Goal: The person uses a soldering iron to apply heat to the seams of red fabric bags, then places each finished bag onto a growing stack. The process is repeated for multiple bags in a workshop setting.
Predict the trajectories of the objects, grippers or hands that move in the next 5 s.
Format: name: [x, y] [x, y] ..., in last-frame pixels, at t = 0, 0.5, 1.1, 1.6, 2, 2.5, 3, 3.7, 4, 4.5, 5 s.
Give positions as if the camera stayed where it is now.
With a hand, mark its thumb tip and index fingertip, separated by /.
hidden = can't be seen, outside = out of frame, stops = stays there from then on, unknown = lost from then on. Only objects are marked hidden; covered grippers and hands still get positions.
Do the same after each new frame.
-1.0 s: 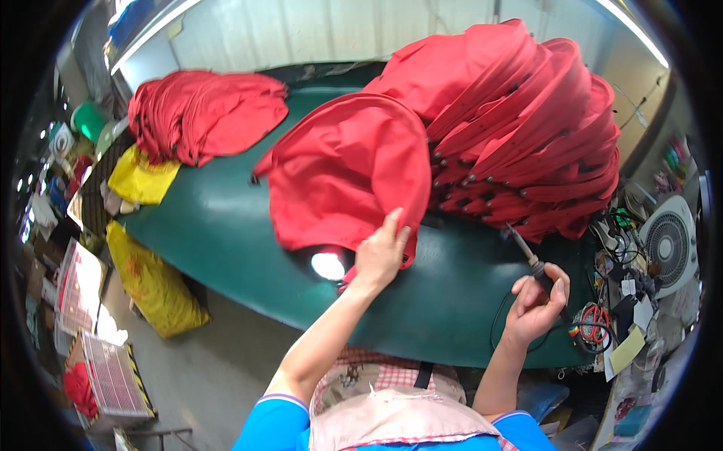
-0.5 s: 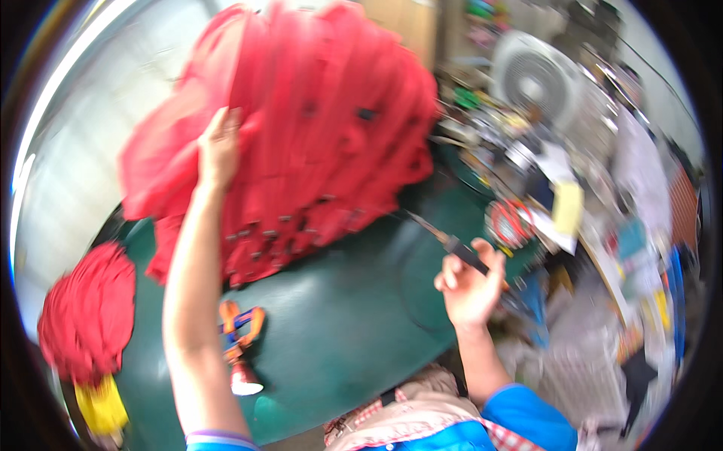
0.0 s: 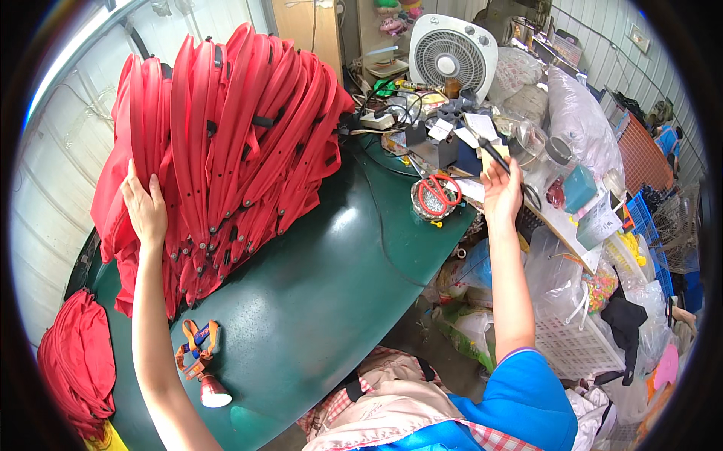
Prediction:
red fabric bag: [122, 175] [133, 189] stops
black-handled soldering iron: [488, 148] [447, 108] [483, 148] [463, 201] [438, 226] [438, 231] [420, 223] [399, 245] [399, 245] hidden hidden
dark metal soldering iron stand: [432, 148] [432, 148] [439, 199] [420, 237] [420, 237] [420, 237] [420, 237] [420, 237] [420, 237] hidden hidden
headlamp with orange strap: [204, 373] [204, 373] [204, 373] [204, 373] [204, 373] [204, 373] [204, 373] [204, 373] [206, 375] [299, 295] [299, 295]
left hand: [151, 175]/[129, 159] [152, 246]/[133, 226] [213, 316]/[196, 290] [250, 334]/[241, 313] [269, 342]/[262, 323] [268, 358]/[261, 344] [281, 367]/[273, 353] [242, 399]/[218, 395] [233, 382]/[209, 387] [266, 390]/[249, 392] [254, 388]/[253, 391]
right hand: [515, 162]/[502, 155] [462, 114]/[454, 107] [511, 172]/[496, 160] [479, 212]/[474, 204] [482, 235]/[463, 230] [466, 230]/[465, 238] [446, 219]/[450, 225] [413, 307]/[423, 290] [289, 356]/[281, 339] [302, 294]/[297, 277] [267, 446]/[254, 441]

